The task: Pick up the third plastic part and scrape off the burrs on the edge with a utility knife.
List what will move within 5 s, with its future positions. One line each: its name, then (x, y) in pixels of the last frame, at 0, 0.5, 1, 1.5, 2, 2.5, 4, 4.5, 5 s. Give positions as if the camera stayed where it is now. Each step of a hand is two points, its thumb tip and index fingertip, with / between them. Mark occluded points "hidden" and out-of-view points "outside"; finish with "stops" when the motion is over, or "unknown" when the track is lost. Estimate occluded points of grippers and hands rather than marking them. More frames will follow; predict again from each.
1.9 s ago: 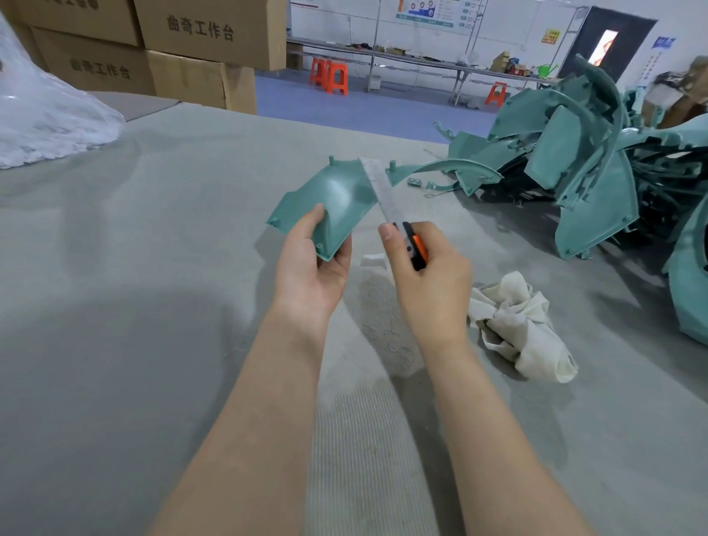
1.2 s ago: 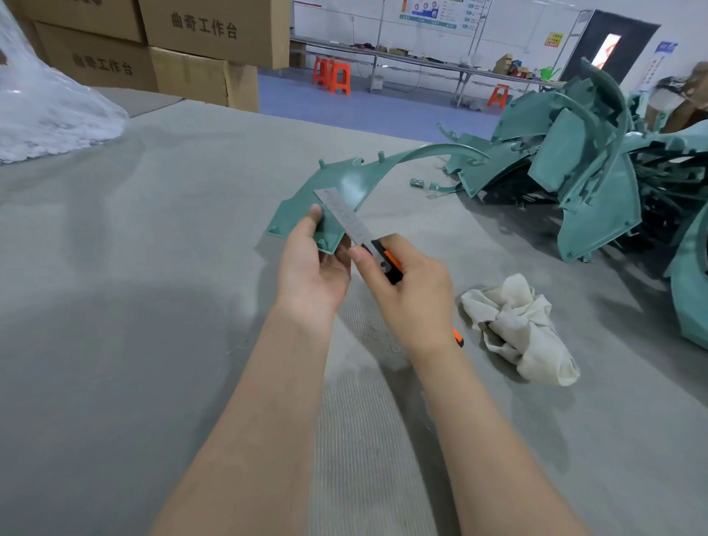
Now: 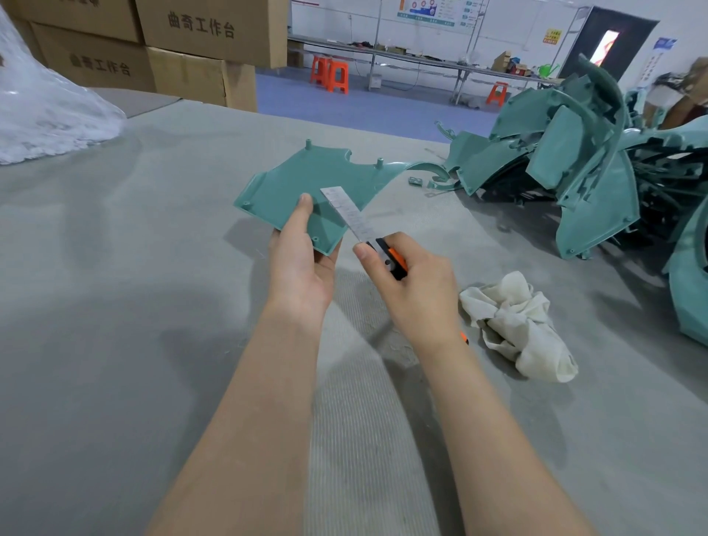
green curved plastic part: (315, 186) (311, 183) (323, 180) (323, 178) (315, 178) (334, 183) (333, 201) (345, 197) (343, 194)
orange and black utility knife: (393, 261) (388, 263) (428, 245) (409, 255) (392, 260) (459, 239) (412, 255) (408, 258) (401, 262)
left hand: (312, 194)/(312, 188) (311, 194)/(310, 193) (320, 186)/(317, 181) (322, 185)/(318, 179) (314, 186)/(314, 179) (327, 199)/(331, 184) (338, 214)/(339, 209) (347, 210)/(348, 205) (345, 209)/(346, 201)
right hand: (360, 241)/(372, 256) (353, 245)/(368, 260) (400, 219)/(410, 233) (378, 233)/(391, 258) (357, 238)/(372, 257) (436, 213)/(443, 209) (388, 227)/(394, 261) (383, 230)/(396, 271) (373, 235)/(387, 273)

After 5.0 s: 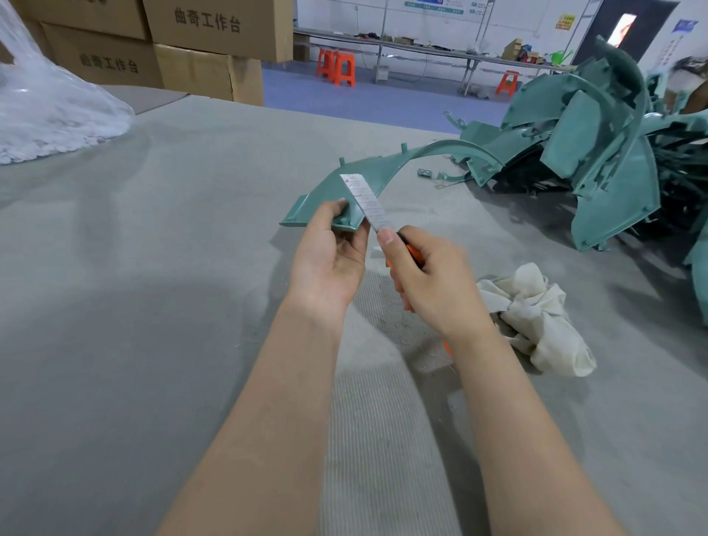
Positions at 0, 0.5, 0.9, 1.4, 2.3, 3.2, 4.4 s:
green curved plastic part: (352, 186) (348, 184) (349, 183) (349, 183) (347, 183) (340, 186) (339, 178)
orange and black utility knife: (412, 254) (402, 257) (400, 258) (399, 259) (398, 262) (406, 247) (443, 240)
left hand: (354, 201)/(355, 192) (351, 202)/(352, 192) (352, 202)/(353, 193) (349, 201)/(351, 197) (347, 198)/(352, 195) (350, 200)/(358, 193) (350, 194)/(344, 176)
right hand: (383, 227)/(398, 266) (375, 233)/(392, 271) (373, 234)/(392, 272) (370, 235)/(390, 273) (368, 241)/(390, 280) (364, 239)/(376, 248) (414, 222)/(426, 243)

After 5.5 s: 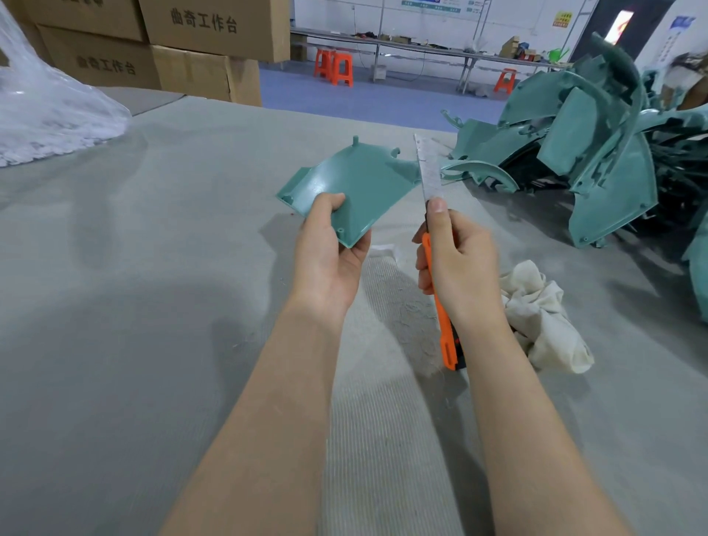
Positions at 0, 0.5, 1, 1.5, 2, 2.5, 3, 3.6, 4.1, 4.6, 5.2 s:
green curved plastic part: (361, 186) (347, 186) (362, 182) (362, 186) (352, 182) (348, 181) (349, 182) (351, 184) (342, 188) stops
orange and black utility knife: (435, 245) (404, 252) (430, 235) (500, 235) (441, 244) (435, 246) (432, 249) (428, 246) (400, 253) (412, 246) (386, 262)
left hand: (349, 196)/(352, 188) (341, 200)/(342, 194) (354, 194)/(353, 184) (348, 198)/(343, 187) (340, 195)/(338, 185) (338, 193)/(336, 187) (337, 195)/(336, 188) (340, 196)/(339, 189) (335, 199)/(338, 194) (336, 203)/(341, 195) (327, 198)/(336, 199)
right hand: (437, 197)/(419, 247) (385, 214)/(389, 262) (391, 211)/(399, 240) (491, 191)/(480, 225) (433, 201)/(422, 248) (426, 202)/(424, 252) (422, 207)/(418, 256) (414, 205)/(416, 255) (373, 223)/(389, 268) (387, 216)/(406, 263) (355, 237)/(378, 277)

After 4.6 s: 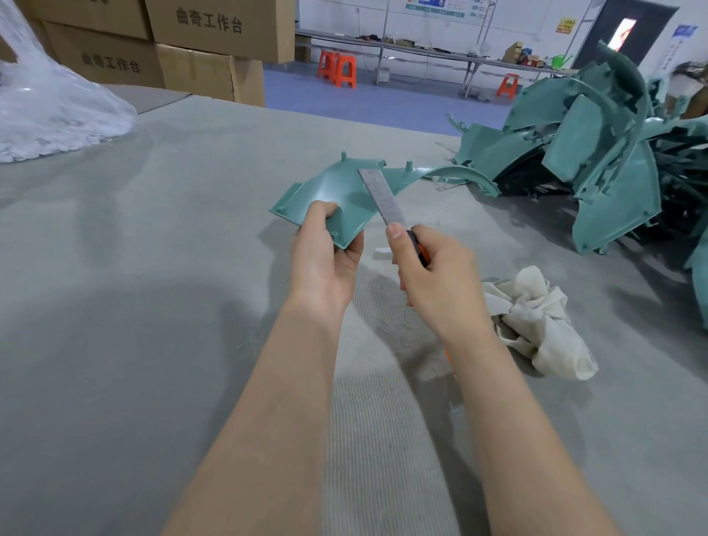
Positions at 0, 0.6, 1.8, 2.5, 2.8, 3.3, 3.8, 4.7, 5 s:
green curved plastic part: (347, 196) (346, 192) (346, 190) (342, 191) (343, 190) (343, 183) (361, 180) (359, 190) (358, 191)
orange and black utility knife: (417, 250) (391, 265) (389, 264) (405, 254) (388, 266) (430, 239) (431, 239) (417, 248) (400, 257)
left hand: (342, 205)/(346, 198) (333, 201)/(342, 201) (332, 200)/(339, 202) (335, 203)/(339, 199) (331, 204)/(335, 210) (337, 196)/(336, 188) (354, 194)/(357, 188) (350, 200)/(353, 194) (349, 202)/(357, 199)
right hand: (393, 220)/(410, 267) (361, 240)/(382, 280) (361, 239)/(385, 280) (379, 228)/(394, 271) (357, 241)/(379, 282) (388, 216)/(398, 239) (401, 234)/(398, 251) (396, 212)/(404, 263) (377, 223)/(389, 268)

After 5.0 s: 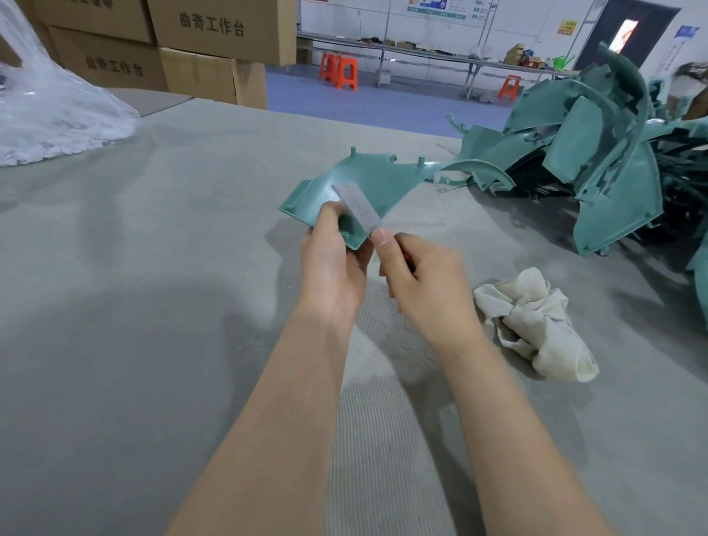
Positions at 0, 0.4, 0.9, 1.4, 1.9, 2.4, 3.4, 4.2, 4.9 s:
green curved plastic part: (358, 192) (356, 192) (355, 191) (354, 193) (346, 184) (344, 174) (346, 174) (347, 180) (348, 180)
orange and black utility knife: (400, 259) (422, 250) (413, 255) (411, 255) (410, 261) (449, 257) (440, 264) (428, 263) (440, 261)
left hand: (349, 204)/(357, 201) (349, 203)/(352, 197) (349, 205)/(352, 200) (345, 204)/(349, 201) (342, 198)/(340, 191) (338, 189)/(332, 179) (337, 189)/(332, 180) (339, 193)/(334, 186) (339, 192)/(334, 185)
right hand: (377, 225)/(389, 270) (409, 209)/(410, 260) (394, 216)/(399, 265) (387, 220)/(395, 267) (389, 222)/(398, 272) (449, 206)/(429, 257) (435, 212)/(422, 265) (419, 212)/(411, 263) (437, 209)/(422, 263)

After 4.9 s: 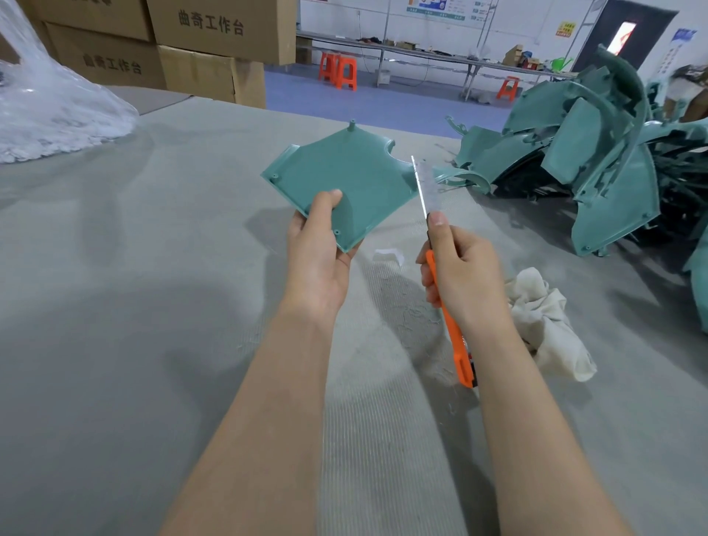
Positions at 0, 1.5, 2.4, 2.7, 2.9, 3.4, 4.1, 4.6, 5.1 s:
green curved plastic part: (348, 179) (373, 208) (341, 219) (318, 223) (311, 224) (313, 223) (316, 221) (326, 220) (320, 218)
orange and black utility knife: (439, 261) (520, 254) (482, 265) (465, 267) (468, 262) (466, 263) (434, 262) (401, 266) (474, 239)
left hand: (339, 191)/(334, 184) (342, 225)/(347, 216) (374, 208)/(383, 210) (353, 205)/(363, 204) (346, 206)/(358, 202) (346, 204)/(358, 201) (352, 201)/(361, 196) (362, 202)/(405, 210) (354, 198)/(365, 195)
right hand: (437, 208)/(421, 262) (531, 198)/(504, 222) (465, 216)/(461, 234) (465, 213)/(445, 240) (483, 217)/(452, 242) (477, 217)/(445, 247) (436, 213)/(415, 252) (388, 217)/(384, 260) (447, 204)/(487, 208)

